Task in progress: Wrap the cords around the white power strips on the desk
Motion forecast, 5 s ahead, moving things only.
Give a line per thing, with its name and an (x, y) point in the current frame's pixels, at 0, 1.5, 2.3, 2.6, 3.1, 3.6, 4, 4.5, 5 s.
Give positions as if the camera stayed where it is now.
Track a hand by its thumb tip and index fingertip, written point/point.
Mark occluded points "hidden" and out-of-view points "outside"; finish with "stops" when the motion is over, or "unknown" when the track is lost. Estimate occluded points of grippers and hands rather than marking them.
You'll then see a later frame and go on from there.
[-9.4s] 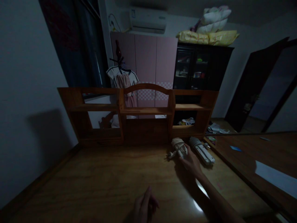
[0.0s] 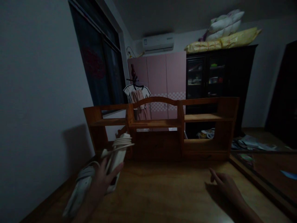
white power strip with cream cord: (116, 162) (178, 191) (161, 171) (163, 172) (167, 176) (168, 177) (174, 185) (181, 199) (160, 167)
left hand: (129, 161)/(123, 154) (170, 203)/(171, 180) (161, 180)/(157, 164) (162, 182)/(157, 164) (165, 188)/(162, 168) (166, 189)/(163, 169) (166, 199)/(168, 177) (169, 207)/(176, 189) (160, 179)/(154, 163)

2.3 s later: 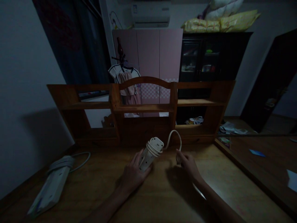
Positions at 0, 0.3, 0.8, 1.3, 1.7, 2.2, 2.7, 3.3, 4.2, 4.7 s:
white power strip with cream cord: (149, 155) (151, 156) (156, 160) (156, 161) (162, 168) (168, 180) (148, 152) (142, 150) (161, 170) (144, 155)
left hand: (149, 164)/(145, 149) (150, 166)/(145, 150) (153, 172)/(150, 153) (153, 173)/(151, 154) (153, 182)/(156, 161) (156, 189)/(164, 172) (148, 163)/(141, 148) (145, 159)/(136, 148) (153, 183)/(157, 163) (145, 162)/(139, 151)
right hand: (179, 151)/(180, 162) (184, 148)/(182, 154) (174, 155)/(174, 157) (173, 158)/(174, 155) (175, 163)/(172, 145) (177, 155)/(174, 152) (180, 153)/(177, 151) (180, 156)/(179, 168) (189, 145)/(185, 144) (192, 145)/(186, 142)

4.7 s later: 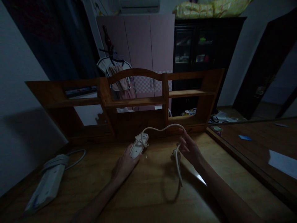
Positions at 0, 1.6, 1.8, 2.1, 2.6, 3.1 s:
white power strip with cream cord: (138, 147) (158, 163) (158, 162) (159, 167) (163, 175) (142, 147)
left hand: (140, 153)/(134, 144) (148, 171)/(155, 158) (149, 171)/(154, 158) (149, 174)/(156, 161) (150, 181)/(158, 167) (142, 158)/(134, 142)
right hand: (183, 134)/(177, 131) (197, 132)/(197, 133) (191, 134)/(197, 124) (167, 150)/(158, 142) (166, 152)/(164, 152) (173, 141)/(171, 141)

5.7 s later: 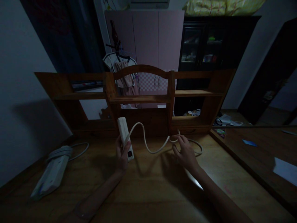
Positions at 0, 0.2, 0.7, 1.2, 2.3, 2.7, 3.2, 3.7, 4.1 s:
white power strip with cream cord: (125, 139) (127, 138) (125, 137) (123, 139) (142, 145) (147, 146) (141, 149) (140, 160) (140, 161)
left hand: (129, 143)/(124, 135) (130, 142)/(123, 134) (126, 142)/(119, 134) (126, 143)/(121, 134) (139, 159)/(132, 139) (144, 161)/(140, 141) (137, 145)/(146, 152) (141, 150)/(149, 159) (143, 153)/(147, 159)
right hand: (175, 145)/(173, 138) (176, 151)/(176, 141) (185, 152)/(188, 147) (204, 148)/(194, 140) (171, 131)/(172, 135) (174, 133)/(173, 132) (172, 149)/(170, 145) (173, 151)/(171, 150) (173, 153)/(172, 151)

